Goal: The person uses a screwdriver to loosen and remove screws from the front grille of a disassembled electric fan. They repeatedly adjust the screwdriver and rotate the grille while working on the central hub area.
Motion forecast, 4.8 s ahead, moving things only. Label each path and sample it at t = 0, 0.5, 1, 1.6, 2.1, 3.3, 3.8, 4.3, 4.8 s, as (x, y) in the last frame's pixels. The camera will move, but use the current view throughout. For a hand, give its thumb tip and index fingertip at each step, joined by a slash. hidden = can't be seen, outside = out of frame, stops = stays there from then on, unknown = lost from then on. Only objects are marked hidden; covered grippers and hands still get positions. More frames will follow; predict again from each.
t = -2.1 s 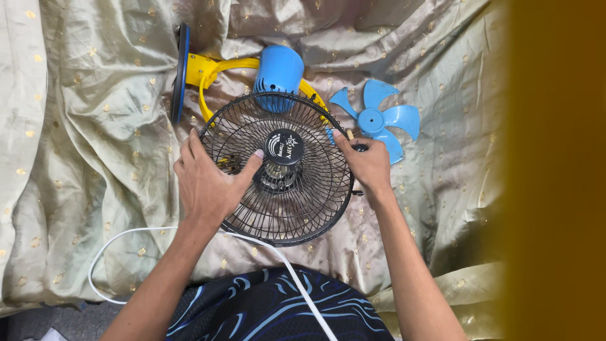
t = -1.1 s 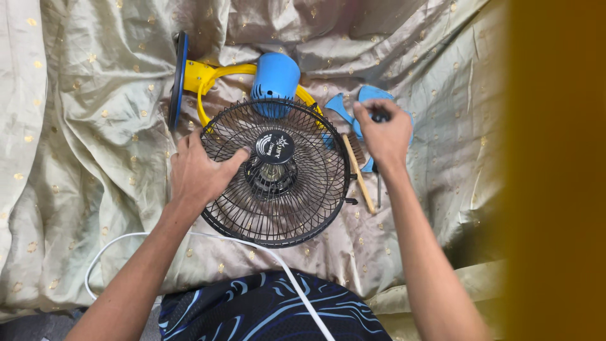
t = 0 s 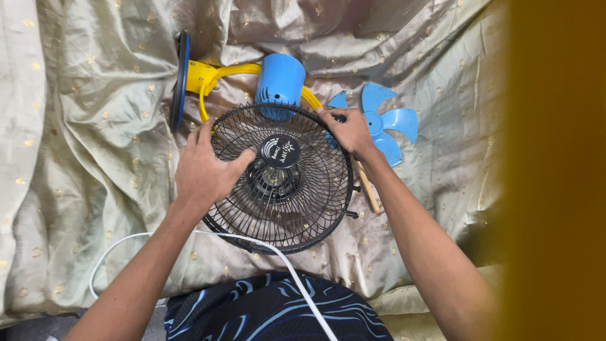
black wire fan grille: (276, 176) (274, 179) (271, 182) (268, 185) (261, 190) (267, 187) (267, 193) stops
black-handled screwdriver: (341, 119) (359, 165) (355, 176) (358, 180) (360, 190) (352, 193) (348, 195) (356, 200) (357, 203)
left hand: (252, 154)/(207, 120) (254, 153)/(175, 148) (244, 156)/(191, 139) (234, 149)/(186, 151) (218, 136)/(199, 162) (227, 138)/(217, 148) (230, 137)/(215, 149) (224, 143)/(210, 167) (215, 141)/(208, 156)
right hand: (321, 112)/(325, 116) (328, 118)/(326, 121) (335, 123)/(329, 128) (333, 135)/(337, 141) (340, 151)/(344, 155) (349, 139)/(332, 142) (335, 140)/(332, 157) (350, 146)/(342, 157) (342, 156)/(343, 164)

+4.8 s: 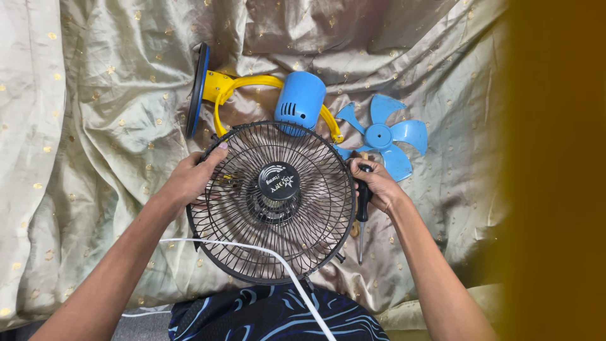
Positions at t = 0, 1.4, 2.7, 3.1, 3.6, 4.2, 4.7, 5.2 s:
black-handled screwdriver: (363, 210) (375, 224) (371, 221) (367, 222) stops
left hand: (222, 147)/(214, 162) (248, 157)/(221, 159) (242, 156)/(226, 153) (239, 152)/(225, 155) (238, 152)/(226, 152) (242, 153)/(233, 156) (243, 153)/(233, 156) (243, 154)/(224, 150)
right hand: (347, 163)/(348, 170) (356, 176)/(356, 174) (355, 184)/(361, 178) (359, 170)/(347, 168) (363, 165)/(345, 163) (353, 170)/(342, 165) (347, 176)/(346, 173) (345, 184)/(349, 183)

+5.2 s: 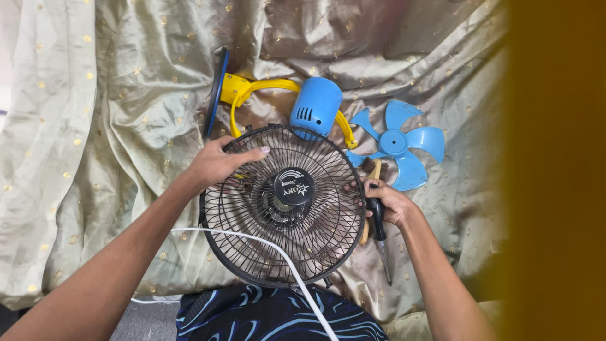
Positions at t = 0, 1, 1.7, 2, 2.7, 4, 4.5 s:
black wire fan grille: (284, 205) (287, 195) (299, 189) (301, 186) (303, 182) (299, 187) (298, 186)
black-handled screwdriver: (380, 232) (392, 214) (387, 259) (383, 267) (359, 285) (356, 270) (351, 273)
left hand: (260, 155)/(243, 150) (239, 160)/(231, 177) (252, 161)/(248, 179) (255, 161)/(251, 178) (269, 174)/(262, 179) (251, 178)/(260, 192) (255, 173)/(262, 184)
right hand: (361, 190)/(365, 189) (363, 169)/(361, 167) (372, 194)/(368, 200) (382, 209)/(385, 208) (365, 230)/(358, 226) (355, 229)/(352, 212) (352, 230)/(351, 217)

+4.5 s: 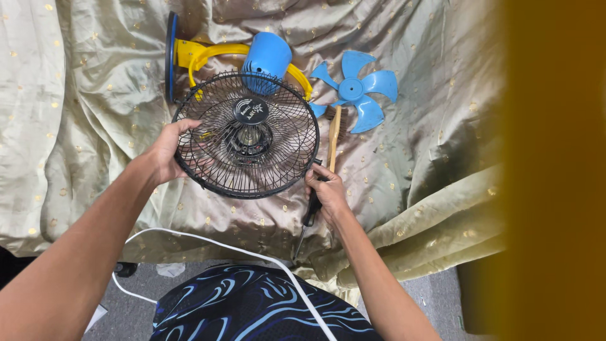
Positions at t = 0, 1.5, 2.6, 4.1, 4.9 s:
black wire fan grille: (246, 134) (244, 121) (237, 120) (230, 122) (229, 120)
left hand: (198, 122)/(209, 135) (165, 84)/(179, 78) (176, 143)/(180, 136) (150, 102)/(152, 99) (179, 89)/(161, 102)
right hand: (305, 174)/(306, 164) (243, 112)/(249, 79) (239, 109)/(258, 81) (240, 117)/(269, 69) (233, 115)/(270, 68)

